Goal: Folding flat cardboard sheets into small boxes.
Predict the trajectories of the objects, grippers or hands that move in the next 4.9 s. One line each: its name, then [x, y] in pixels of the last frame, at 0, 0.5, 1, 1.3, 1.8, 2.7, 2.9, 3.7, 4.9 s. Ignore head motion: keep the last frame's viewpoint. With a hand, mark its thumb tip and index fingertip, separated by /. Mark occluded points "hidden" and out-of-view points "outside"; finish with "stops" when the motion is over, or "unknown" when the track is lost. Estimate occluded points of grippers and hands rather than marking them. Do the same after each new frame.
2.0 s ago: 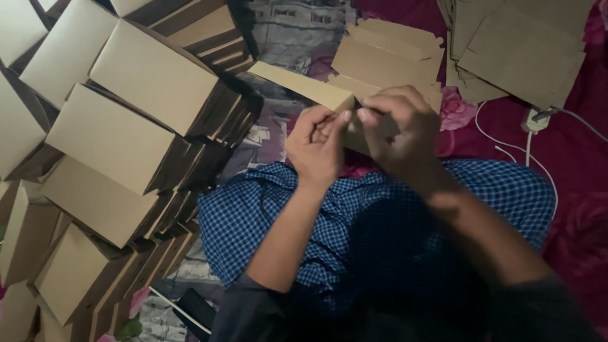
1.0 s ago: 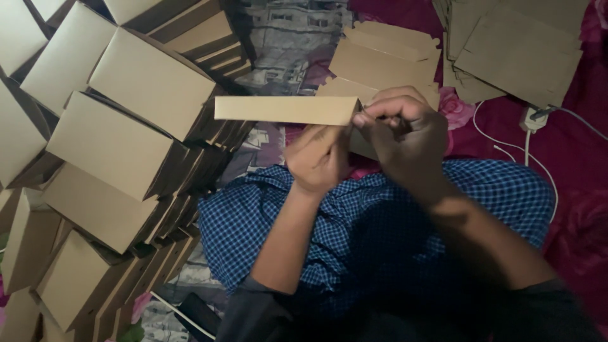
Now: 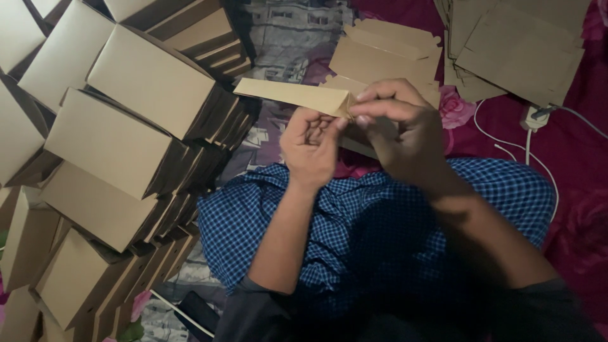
brown cardboard box blank, partly folded: [313, 105] [336, 106] [311, 76] [336, 70] [318, 75] [314, 102] [312, 84] [334, 82] [363, 65]
left hand: [342, 119]/[331, 109] [359, 121]/[354, 110] [376, 145]/[396, 133] [375, 148]/[382, 144] [359, 153]/[362, 125] [341, 104]/[330, 95] [340, 103]/[324, 84] [363, 115]/[345, 82] [369, 131]/[377, 112]
right hand: [358, 117]/[352, 111] [352, 114]/[378, 97] [378, 110]/[396, 67] [423, 70]/[437, 38] [397, 94]/[389, 85] [352, 115]/[361, 119] [353, 124]/[356, 100] [377, 117]/[385, 115] [375, 97]/[391, 81]

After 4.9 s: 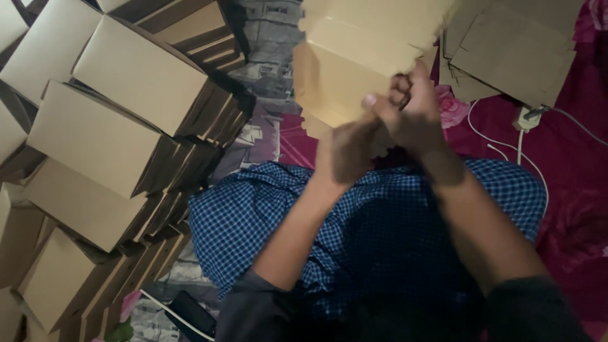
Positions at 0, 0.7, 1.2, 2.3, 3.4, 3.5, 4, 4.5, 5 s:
brown cardboard box blank, partly folded: [361, 62] [314, 88] [313, 109] [331, 93] [344, 129] [345, 122] [344, 127] [338, 138] [342, 128]
left hand: [366, 130]/[374, 110] [345, 109]/[317, 90] [318, 102]/[311, 95] [340, 116]/[335, 117] [331, 136]/[344, 138] [335, 128]/[342, 130] [342, 122]/[353, 113] [342, 118]/[344, 99] [337, 112]/[337, 100]
right hand: [372, 95]/[388, 79] [353, 111]/[356, 89] [354, 137]/[338, 103] [351, 109]/[359, 108] [371, 99]/[365, 96] [377, 90]/[374, 93] [355, 110]/[344, 89] [351, 117]/[335, 100] [350, 110]/[356, 92]

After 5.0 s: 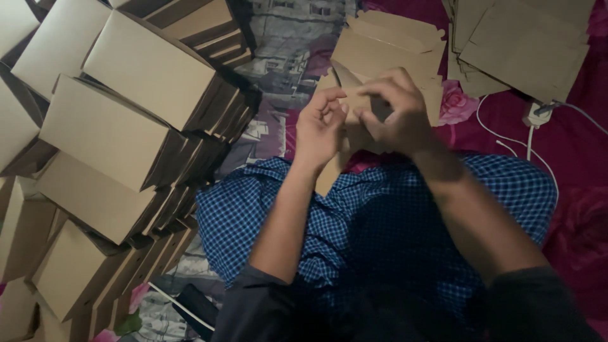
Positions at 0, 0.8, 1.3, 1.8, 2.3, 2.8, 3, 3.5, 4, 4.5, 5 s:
brown cardboard box blank, partly folded: [349, 123] [349, 118] [349, 118] [355, 113] [354, 113] [353, 110] [327, 92] [331, 91] [303, 90] [326, 83] [326, 88]
left hand: [344, 107]/[344, 94] [357, 109]/[356, 98] [356, 113]/[352, 100] [351, 108]/[341, 92] [353, 110]/[351, 98] [356, 112]/[353, 103] [366, 127]/[371, 116] [366, 125]/[369, 117] [322, 93]/[322, 83] [338, 105]/[338, 93] [345, 109]/[345, 100]
right hand: [357, 105]/[364, 87] [365, 97]/[383, 81] [361, 102]/[380, 88] [363, 101]/[382, 80] [359, 103]/[383, 78] [354, 119]/[375, 88] [383, 91]/[384, 76] [390, 88]/[392, 67] [347, 130]/[342, 93] [362, 117]/[367, 112] [362, 112]/[377, 113]

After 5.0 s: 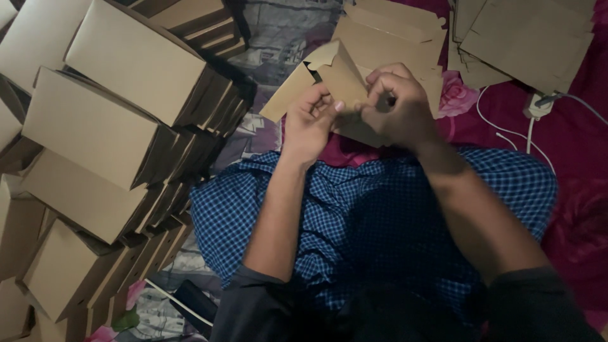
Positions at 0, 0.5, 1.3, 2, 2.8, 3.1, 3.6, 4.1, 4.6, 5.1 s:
brown cardboard box blank, partly folded: [323, 81] [329, 86] [343, 103] [338, 109] [338, 115] [342, 115] [339, 124] [365, 87] [361, 60] [343, 98]
left hand: [342, 103]/[343, 93] [350, 108]/[354, 97] [344, 109]/[347, 104] [341, 102]/[343, 96] [336, 102]/[336, 93] [340, 101]/[339, 93] [338, 98]/[332, 96] [331, 142]/[334, 141] [292, 99]/[296, 65] [306, 107]/[302, 95]
right hand: [360, 106]/[376, 107] [348, 121]/[378, 103] [368, 87]/[361, 84] [355, 98]/[356, 102] [351, 102]/[351, 103] [351, 104]/[349, 103] [347, 107]/[338, 99] [402, 58]/[396, 38] [391, 64]/[409, 57] [378, 96]/[383, 67]

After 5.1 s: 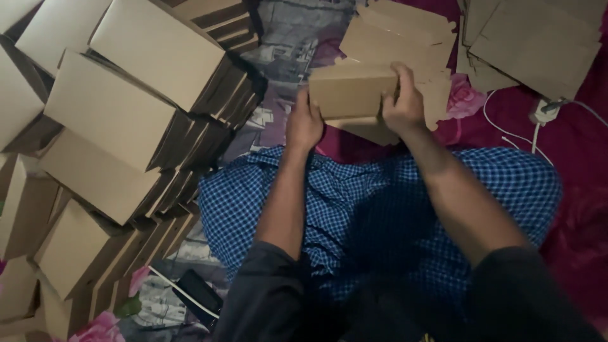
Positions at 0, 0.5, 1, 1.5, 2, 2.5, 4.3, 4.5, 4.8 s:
brown cardboard box blank, partly folded: [352, 92] [349, 108] [349, 117] [351, 119] [351, 109] [318, 82] hidden hidden hidden
flat die-cut cardboard sheet: [394, 59] [394, 59] [394, 59] [394, 59] [394, 59] [394, 59] [401, 65] [408, 60] [402, 38]
left hand: [316, 100]/[312, 88] [310, 99]/[313, 112] [308, 105]/[312, 100] [310, 106]/[304, 99] [301, 97]/[303, 94] [244, 106]/[250, 100] [367, 121]/[374, 97] [368, 109]/[366, 108] [344, 60]/[334, 57]
right hand: [387, 91]/[393, 63] [391, 92]/[386, 82] [388, 99]/[379, 91] [392, 94]/[384, 93] [384, 85]/[392, 86] [435, 63]/[406, 51] [562, 40]/[537, 34] unknown

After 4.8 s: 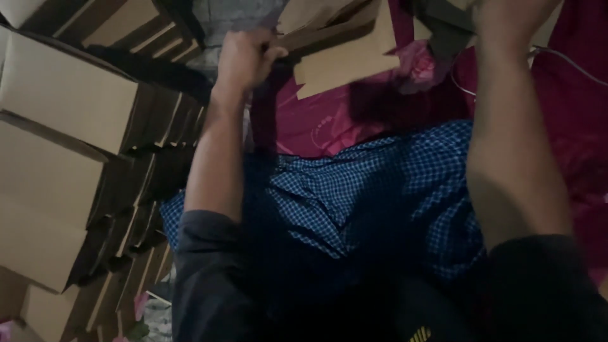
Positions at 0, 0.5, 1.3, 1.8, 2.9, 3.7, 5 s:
flat die-cut cardboard sheet: [328, 19] [334, 54] [305, 45] [310, 37] [290, 35] [275, 80] [290, 86]
flat die-cut cardboard sheet: hidden hidden [310, 72] [305, 67] [244, 153] stops
left hand: [285, 49]/[273, 48] [303, 115]/[307, 111] [234, 57]/[251, 56] outside [211, 84]/[186, 63] [200, 86]/[172, 65] [291, 102]/[280, 91]

